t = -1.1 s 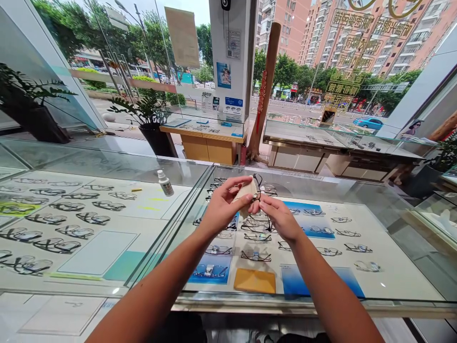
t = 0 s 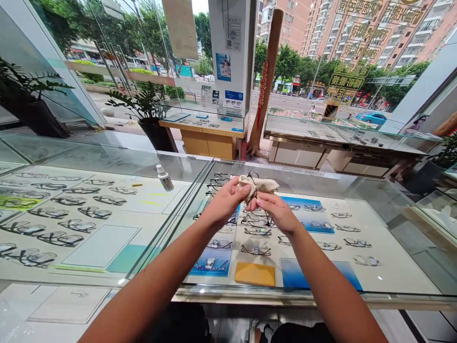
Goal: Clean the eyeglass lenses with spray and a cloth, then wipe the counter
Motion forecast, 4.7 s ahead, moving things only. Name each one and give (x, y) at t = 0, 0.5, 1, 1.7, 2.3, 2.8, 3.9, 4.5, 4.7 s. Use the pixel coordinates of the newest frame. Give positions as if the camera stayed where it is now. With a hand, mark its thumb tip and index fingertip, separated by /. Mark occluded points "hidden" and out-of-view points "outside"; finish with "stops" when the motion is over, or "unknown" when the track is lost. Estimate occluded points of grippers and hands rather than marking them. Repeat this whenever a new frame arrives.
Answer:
black-framed eyeglasses: (257, 195) (246, 189) (243, 188) (246, 191) (253, 204) (254, 209) (247, 202) (251, 201) (257, 199)
beige cleaning cloth: (257, 186) (254, 179) (252, 182) (252, 188) (256, 197) (256, 205) (245, 193) (247, 190) (249, 188)
left hand: (254, 186)/(253, 188) (244, 178)/(245, 175) (239, 175)/(238, 171) (243, 179)/(243, 177) (256, 194)/(253, 193) (260, 201)/(256, 200) (247, 181)/(249, 190) (248, 181)/(253, 188) (255, 194)/(256, 184)
right hand: (256, 199)/(252, 211) (276, 187)/(274, 190) (287, 188)/(289, 193) (278, 202)/(283, 194) (270, 204)/(283, 197) (267, 206)/(282, 199) (244, 209)/(245, 212) (250, 204)/(248, 206) (254, 201)/(252, 203)

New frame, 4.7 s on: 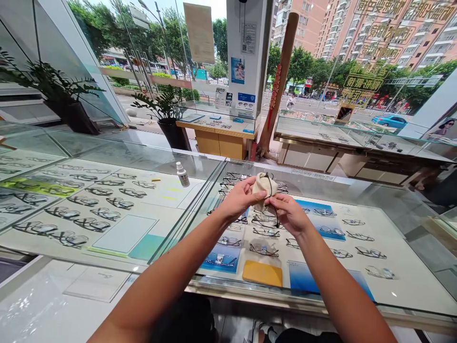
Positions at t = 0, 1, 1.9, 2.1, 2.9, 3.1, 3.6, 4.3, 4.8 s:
black-framed eyeglasses: (270, 198) (277, 206) (266, 182) (272, 188) (272, 194) (272, 194) (274, 194) (272, 195) (268, 203)
beige cleaning cloth: (263, 188) (254, 226) (258, 212) (262, 213) (276, 221) (274, 217) (268, 218) (262, 200) (260, 197)
left hand: (268, 193)/(269, 184) (257, 199)/(260, 212) (267, 197)/(265, 195) (272, 197)/(268, 201) (276, 207)/(262, 211) (278, 216)/(271, 211) (271, 199)/(261, 208) (258, 186)/(255, 195) (263, 193)/(258, 198)
right hand: (267, 200)/(265, 203) (285, 215)/(290, 226) (279, 186)/(274, 186) (273, 189)/(270, 192) (274, 194)/(274, 196) (275, 193)/(274, 196) (277, 192)/(275, 195) (276, 194)/(275, 199) (267, 200)/(269, 206)

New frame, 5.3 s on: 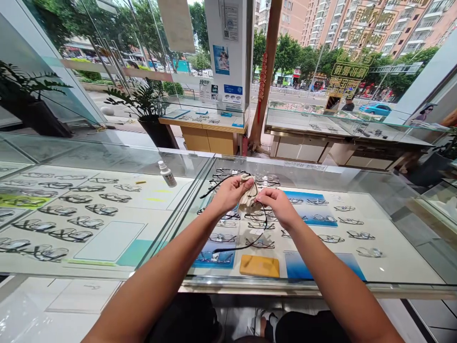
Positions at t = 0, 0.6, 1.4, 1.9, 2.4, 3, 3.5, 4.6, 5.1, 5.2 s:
black-framed eyeglasses: (256, 200) (255, 202) (266, 199) (272, 227) (248, 226) (259, 178) (264, 177) (259, 180) stops
beige cleaning cloth: (247, 194) (246, 197) (249, 195) (234, 228) (235, 240) (244, 198) (256, 192) (254, 190) (251, 186) (250, 185)
left hand: (256, 182)/(247, 192) (254, 179)/(246, 193) (248, 176)/(250, 190) (244, 193)/(247, 208) (243, 220)/(233, 218) (256, 198)/(261, 192) (265, 199)/(269, 193) (260, 189)/(258, 191) stops
right hand: (256, 197)/(258, 202) (256, 197)/(256, 202) (265, 191)/(267, 197) (271, 219)/(279, 226) (255, 210)/(262, 221) (256, 175)/(256, 178) (266, 178)/(263, 178) (259, 181)/(259, 186) (261, 178)/(260, 181) (260, 180)/(258, 181)

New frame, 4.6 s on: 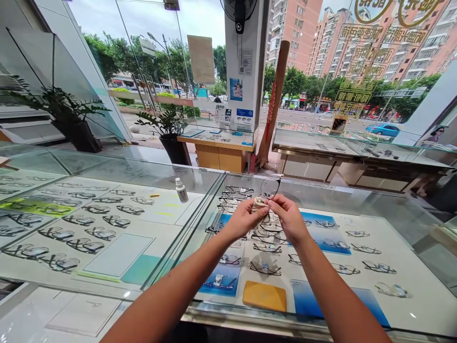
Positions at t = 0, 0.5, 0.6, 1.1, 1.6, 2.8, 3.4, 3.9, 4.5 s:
black-framed eyeglasses: (268, 200) (269, 198) (268, 198) (270, 199) (269, 200) (283, 190) (284, 192) (281, 199) (266, 209)
beige cleaning cloth: (264, 211) (262, 207) (260, 206) (263, 209) (260, 216) (200, 190) (193, 183) (203, 186) (199, 198)
left hand: (270, 210)/(267, 211) (271, 213)/(269, 211) (270, 210)/(268, 210) (271, 213)/(270, 206) (266, 203)/(268, 212) (186, 169)/(193, 177) (199, 181)/(191, 179) (212, 187)/(198, 180) (256, 196)/(257, 187)
right hand: (268, 202)/(268, 206) (271, 199)/(269, 201) (270, 200)/(267, 201) (271, 200)/(269, 201) (270, 202)/(269, 203) (285, 194)/(282, 193) (283, 196)/(279, 195) (280, 198)/(279, 199) (269, 212)/(268, 218)

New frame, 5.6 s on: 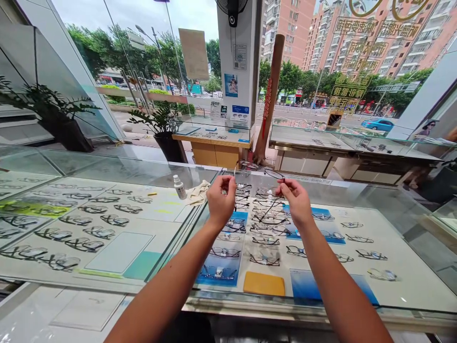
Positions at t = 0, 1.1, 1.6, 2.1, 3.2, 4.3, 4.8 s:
black-framed eyeglasses: (258, 183) (267, 184) (267, 184) (270, 184) (268, 184) (257, 184) (255, 184)
left hand: (234, 180)/(234, 181) (243, 187)/(240, 177) (244, 188)/(241, 177) (245, 190)/(242, 179) (250, 190)/(242, 176) (252, 188)/(237, 175) (249, 186)/(235, 175)
right hand: (281, 184)/(279, 182) (293, 188)/(293, 184) (295, 186)/(293, 184) (296, 184)/(294, 183) (295, 185)/(293, 183) (283, 189)/(278, 187) (281, 188)/(279, 188)

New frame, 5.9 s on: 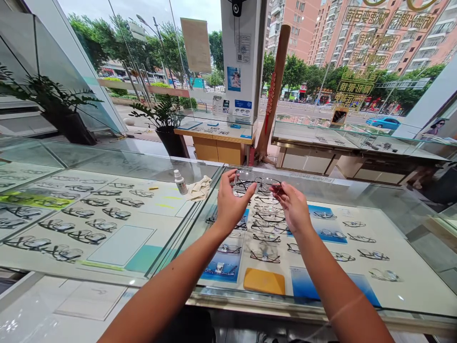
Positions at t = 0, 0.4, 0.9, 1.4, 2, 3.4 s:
black-framed eyeglasses: (257, 182) (258, 185) (266, 198) (270, 191) (262, 189) (263, 193)
left hand: (255, 184)/(238, 172) (256, 186)/(241, 171) (267, 200)/(259, 177) (265, 194)/(257, 193) (265, 194)/(261, 196) (257, 195)/(257, 197)
right hand: (282, 182)/(277, 186) (282, 185)/(277, 186) (269, 197)/(270, 199) (271, 192)/(272, 195) (265, 197)/(261, 194) (267, 199)/(273, 197)

